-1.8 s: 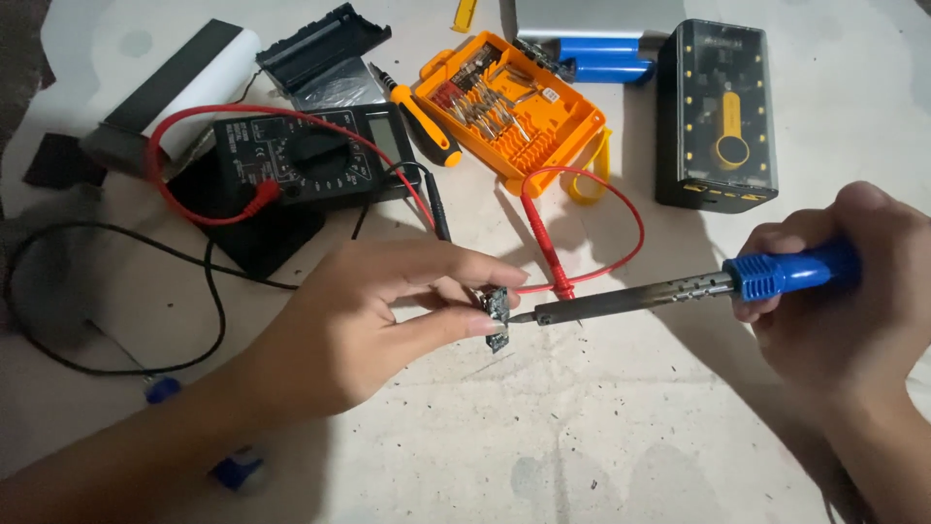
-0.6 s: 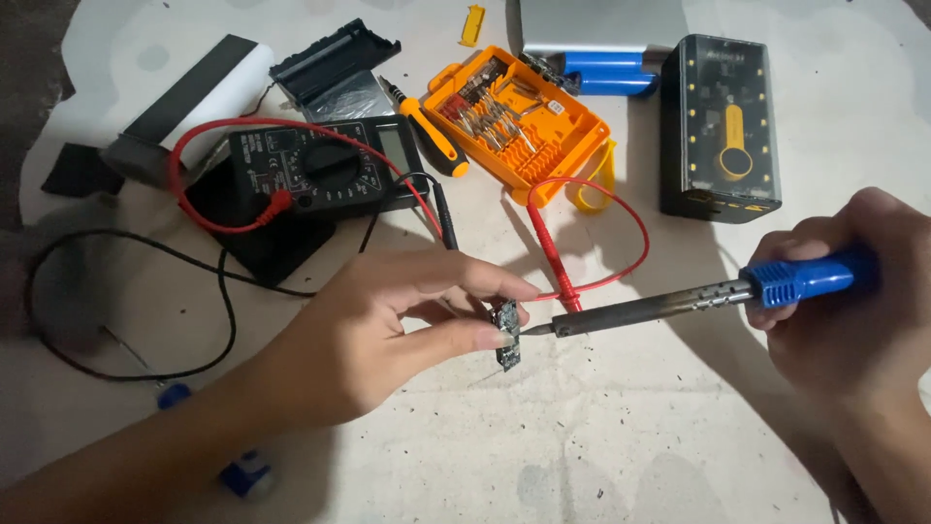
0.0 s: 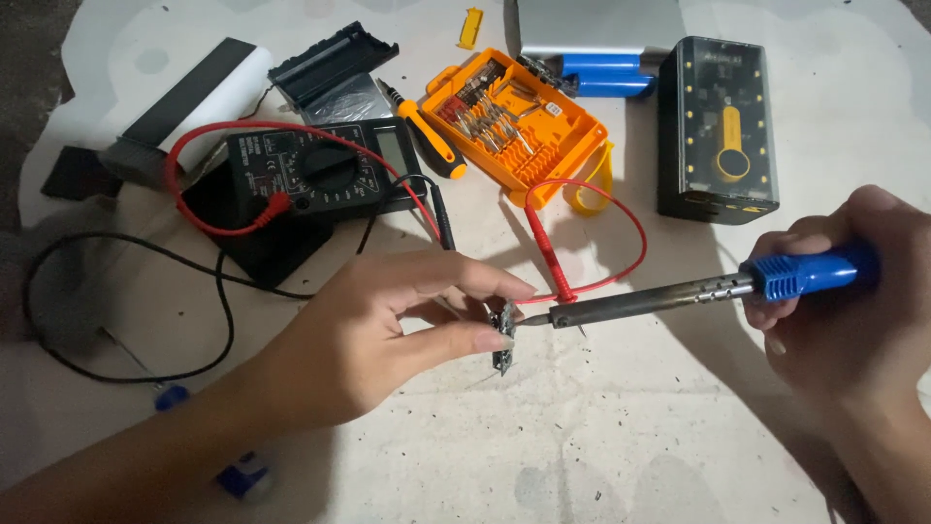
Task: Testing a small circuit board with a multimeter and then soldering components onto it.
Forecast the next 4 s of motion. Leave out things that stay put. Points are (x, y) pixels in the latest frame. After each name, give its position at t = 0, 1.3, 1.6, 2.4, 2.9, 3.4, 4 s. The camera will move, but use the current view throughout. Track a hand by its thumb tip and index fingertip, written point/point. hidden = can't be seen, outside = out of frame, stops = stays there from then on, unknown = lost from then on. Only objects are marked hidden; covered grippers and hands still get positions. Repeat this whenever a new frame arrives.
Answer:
left hand: (503, 343)/(526, 304) (506, 348)/(533, 308) (505, 351)/(532, 307) (504, 346)/(540, 301) (505, 347)/(540, 304) (504, 347)/(540, 295) (504, 346)/(543, 295)
right hand: (854, 201)/(844, 277) (844, 203)/(810, 286) (845, 203)/(836, 284) (846, 203)/(831, 283) stops

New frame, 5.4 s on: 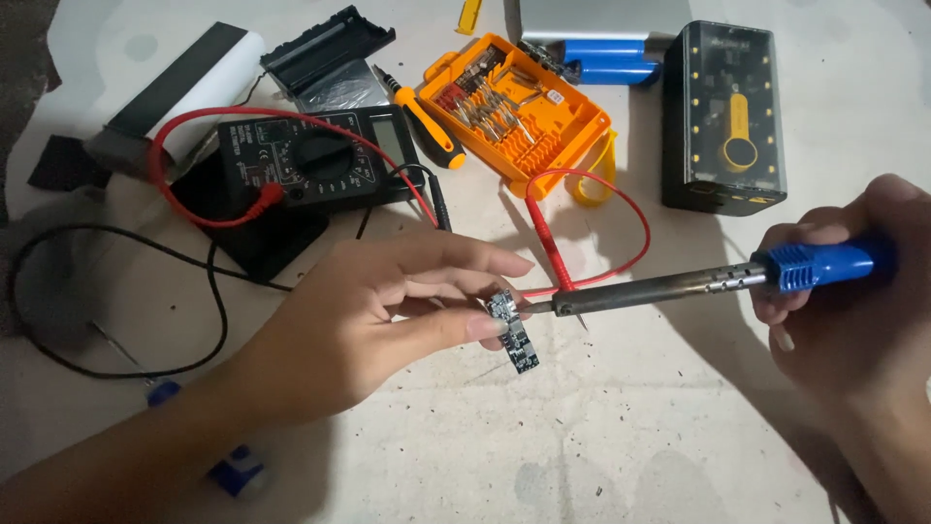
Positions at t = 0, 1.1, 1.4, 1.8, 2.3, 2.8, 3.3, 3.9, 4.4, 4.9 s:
left hand: (492, 336)/(522, 274) (495, 336)/(518, 310) (496, 332)/(525, 302) (493, 334)/(519, 310) (494, 334)/(532, 298) (493, 334)/(531, 304) (493, 332)/(522, 303) (493, 333)/(516, 309) (492, 334)/(527, 303) (494, 333)/(528, 302)

